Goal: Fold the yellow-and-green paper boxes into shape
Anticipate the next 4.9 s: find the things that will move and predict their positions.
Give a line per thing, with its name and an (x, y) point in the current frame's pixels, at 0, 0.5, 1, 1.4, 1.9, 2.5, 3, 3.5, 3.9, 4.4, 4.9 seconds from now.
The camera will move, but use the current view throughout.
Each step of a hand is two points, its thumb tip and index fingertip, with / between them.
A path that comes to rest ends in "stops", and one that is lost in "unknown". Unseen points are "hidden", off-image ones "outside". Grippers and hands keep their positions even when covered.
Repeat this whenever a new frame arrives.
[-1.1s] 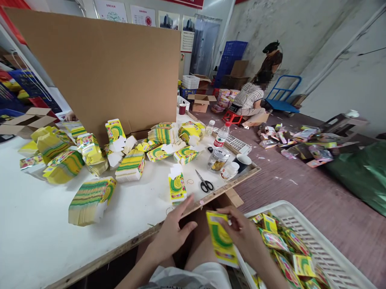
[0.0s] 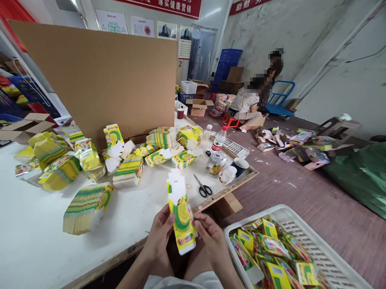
yellow-and-green paper box: (182, 217) (177, 223) (180, 217) (185, 239) (185, 240) (185, 243) (190, 242) (257, 234) hidden hidden hidden
yellow-and-green paper box: (176, 189) (176, 189) (176, 189) (176, 189) (176, 189) (176, 189) (176, 189) (176, 189) (178, 193) (190, 221) (184, 229)
left hand: (176, 214)/(180, 203) (175, 223)/(183, 216) (178, 219)/(169, 204) (181, 235)/(179, 215) (181, 232)/(182, 214) (184, 234)/(184, 214) (188, 230)/(188, 210) (183, 212)/(180, 193) (179, 213)/(182, 206) (180, 217)/(186, 205) (175, 225)/(189, 213)
right hand: (195, 220)/(193, 216) (187, 224)/(183, 224) (185, 224)/(187, 218) (189, 225)/(187, 216) (202, 215)/(193, 213) (186, 230)/(187, 215) (196, 221)/(192, 210) (248, 224)/(245, 217) (199, 216)/(197, 216) (197, 222)/(197, 219) (191, 225)/(190, 221)

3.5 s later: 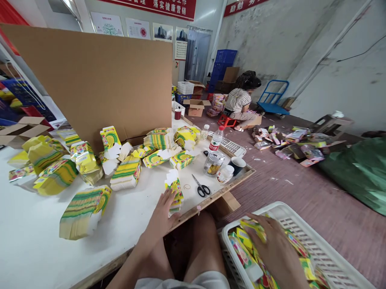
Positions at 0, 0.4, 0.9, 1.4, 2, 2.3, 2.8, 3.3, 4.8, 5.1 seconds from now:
yellow-and-green paper box: (174, 189) (175, 194) (187, 222) (180, 230) (180, 226) (185, 232) (187, 254) (185, 248) hidden hidden
yellow-and-green paper box: hidden hidden (173, 192) (173, 192) (173, 192) (173, 192) (173, 192) (173, 192) (183, 227) (178, 225)
left hand: (181, 213)/(178, 194) (177, 214)/(180, 207) (178, 219)/(183, 206) (172, 227)/(187, 214) (180, 217)/(183, 215) (181, 226)/(175, 205) (185, 244)/(185, 214) (185, 236)/(185, 214) (176, 218)/(185, 216) (178, 216)/(185, 213)
right hand: (245, 223)/(242, 216) (197, 216)/(195, 217) (194, 223)/(195, 219) (189, 225)/(187, 222) (187, 227)/(185, 229) (189, 227)/(192, 208) (198, 221)/(195, 212) (188, 228)/(186, 215) (192, 225)/(191, 223) (187, 226)/(186, 224)

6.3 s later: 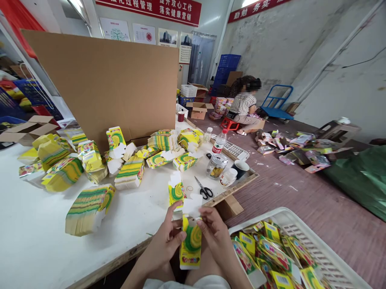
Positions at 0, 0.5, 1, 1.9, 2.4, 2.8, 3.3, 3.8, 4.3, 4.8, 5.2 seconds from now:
yellow-and-green paper box: (176, 191) (176, 191) (176, 191) (177, 191) (177, 192) (186, 208) (175, 213) (181, 207) (191, 223) (194, 274) outside
left hand: (186, 231)/(182, 204) (185, 227)/(188, 209) (187, 228)/(186, 211) (178, 210)/(183, 203) (177, 212)/(183, 209) (177, 220)/(175, 202) (174, 216)/(181, 210) (177, 211)/(170, 198) (185, 232)/(182, 206) (183, 262)/(182, 235) outside/(179, 261)
right hand: (199, 218)/(196, 214) (195, 222)/(193, 209) (193, 221)/(191, 210) (236, 230)/(235, 226) (197, 211)/(195, 221) (196, 214)/(195, 209) (183, 222)/(181, 218) (186, 216)/(188, 202) (193, 216)/(188, 221) (188, 251)/(183, 232) (184, 267)/(178, 251)

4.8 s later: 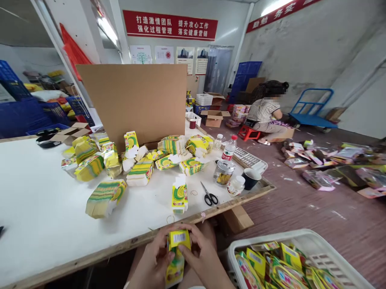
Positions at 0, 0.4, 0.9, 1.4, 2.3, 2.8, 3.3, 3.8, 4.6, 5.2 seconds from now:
yellow-and-green paper box: (177, 255) (175, 283) (277, 288) hidden hidden hidden hidden hidden hidden hidden
yellow-and-green paper box: (179, 193) (179, 193) (179, 193) (179, 193) (178, 194) (172, 200) (178, 201) (177, 223) (164, 232) (159, 245)
small stack of flat yellow-and-green boxes: (179, 197) (179, 197) (179, 197) (179, 197) (176, 197) (172, 204) (174, 208) (170, 201) stops
left hand: (173, 252)/(177, 229) (173, 283)/(169, 248) (190, 276)/(190, 243) (152, 266)/(156, 252) (170, 210)/(167, 199) (174, 215)/(167, 199) (176, 220)/(174, 203) (172, 223)/(182, 210) (156, 227)/(167, 221) (157, 230)/(168, 230)
right hand: (180, 244)/(178, 227) (175, 257)/(172, 243) (266, 277)/(264, 265) (186, 210)/(193, 206) (189, 200)/(191, 197) (178, 207)/(176, 201) (185, 203)/(185, 205) (184, 219)/(183, 220) (173, 230)/(170, 226) (169, 230)/(170, 221)

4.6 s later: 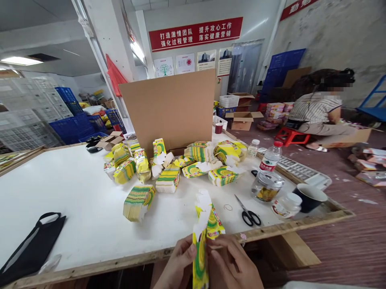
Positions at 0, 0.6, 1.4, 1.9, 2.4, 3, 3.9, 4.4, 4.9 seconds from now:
yellow-and-green paper box: (201, 250) (198, 266) (200, 254) (205, 279) (205, 273) (241, 283) hidden hidden hidden
yellow-and-green paper box: (211, 217) (211, 217) (211, 217) (211, 217) (211, 217) (211, 217) (211, 224) (209, 218) (206, 236)
left hand: (194, 245)/(204, 239) (197, 250)/(208, 252) (195, 255)/(189, 225) (202, 276)/(197, 235) (205, 267)/(206, 243) (223, 266)/(218, 232) (203, 227)/(205, 215) (209, 229)/(212, 221) (204, 234)/(211, 229)

